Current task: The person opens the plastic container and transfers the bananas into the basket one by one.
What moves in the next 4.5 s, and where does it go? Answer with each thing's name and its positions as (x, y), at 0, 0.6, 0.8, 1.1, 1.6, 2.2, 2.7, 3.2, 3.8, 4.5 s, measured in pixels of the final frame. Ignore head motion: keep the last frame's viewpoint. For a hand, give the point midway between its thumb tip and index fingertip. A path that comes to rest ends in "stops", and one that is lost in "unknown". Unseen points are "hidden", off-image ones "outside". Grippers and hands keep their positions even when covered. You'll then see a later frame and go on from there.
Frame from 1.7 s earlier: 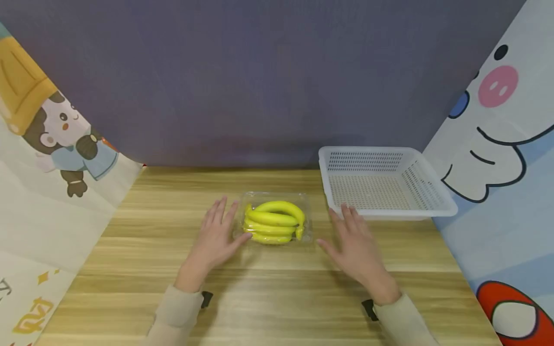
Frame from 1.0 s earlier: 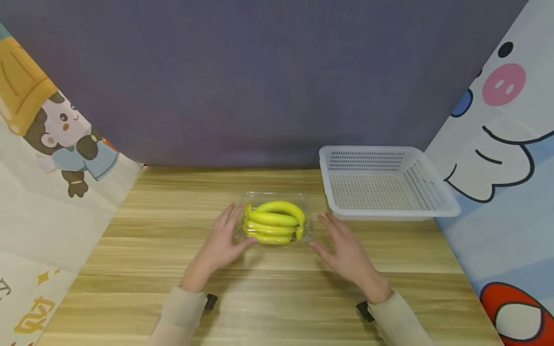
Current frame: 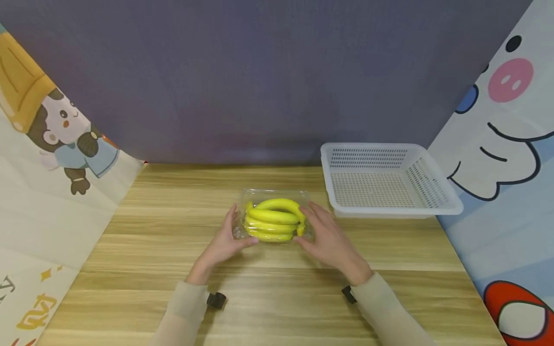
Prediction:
right hand: (300, 224) (293, 226) (291, 227) (290, 226) (289, 226) (289, 226) (289, 222) (287, 226) (287, 217) (289, 199)

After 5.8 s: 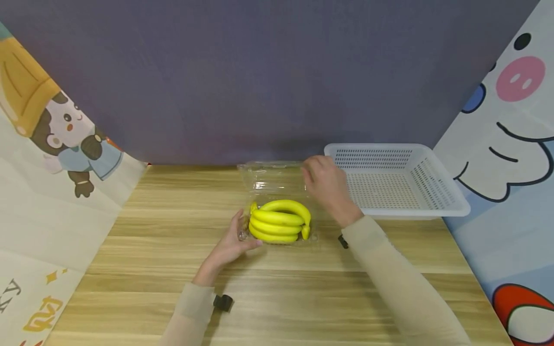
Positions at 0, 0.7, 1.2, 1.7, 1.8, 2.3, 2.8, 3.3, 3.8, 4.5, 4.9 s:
right hand: (307, 166) (314, 162) (307, 171) (298, 185) (296, 188) (288, 201) (280, 211) (275, 217) (272, 219) (267, 222) (266, 220)

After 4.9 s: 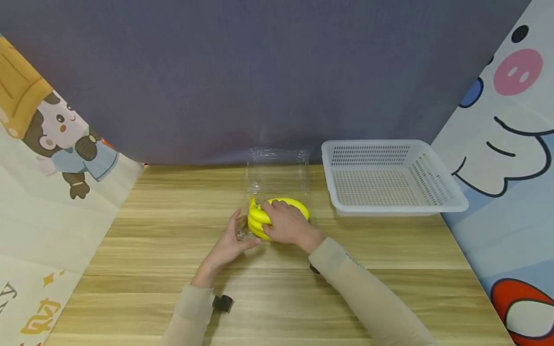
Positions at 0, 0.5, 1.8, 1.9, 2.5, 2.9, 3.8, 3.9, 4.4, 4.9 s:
bunch of three yellow bananas: (271, 222) (271, 219) (281, 187) (283, 184) (304, 169) (321, 163) (352, 155) (354, 154) (359, 161) (360, 169)
right hand: (263, 219) (265, 215) (288, 178) (292, 175) (316, 159) (334, 155) (365, 147) (368, 146) (371, 149) (370, 157)

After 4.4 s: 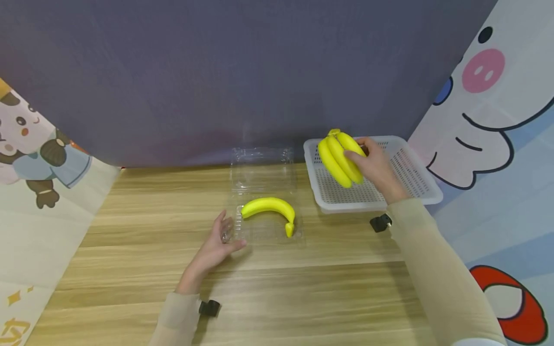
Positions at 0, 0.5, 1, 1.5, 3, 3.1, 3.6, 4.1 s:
bunch of three yellow bananas: (341, 159) (343, 167) (340, 179) (339, 185) stops
right hand: (352, 147) (352, 154) (346, 165) (343, 173) (333, 176) (330, 177) (316, 179) (302, 181)

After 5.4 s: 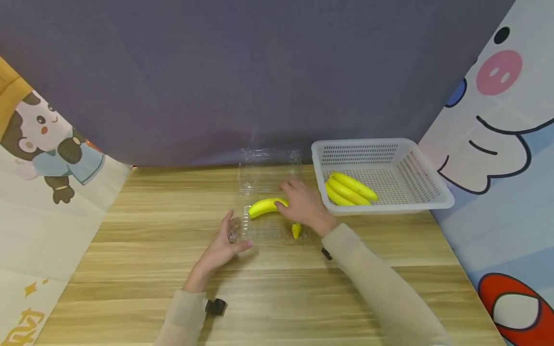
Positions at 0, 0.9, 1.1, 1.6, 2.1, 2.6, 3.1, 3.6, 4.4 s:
single yellow banana: (282, 205) (280, 206) (280, 207) (279, 207) (279, 209) (278, 204) (276, 200) (275, 194) (284, 177)
right hand: (280, 197) (276, 209) (277, 209) (278, 210) (280, 213) (279, 208) (279, 202) (278, 197) (292, 180)

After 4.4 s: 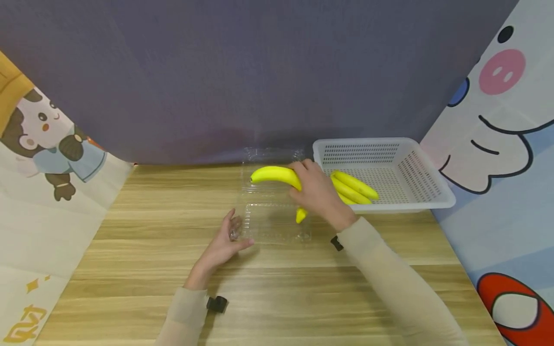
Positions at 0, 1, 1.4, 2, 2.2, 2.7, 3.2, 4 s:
single yellow banana: (286, 176) (323, 156) (338, 147) (364, 140) (368, 142) (380, 143) (391, 152) (388, 167)
right hand: (293, 179) (327, 162) (343, 155) (370, 146) (375, 148) (387, 148) (398, 156) (396, 171)

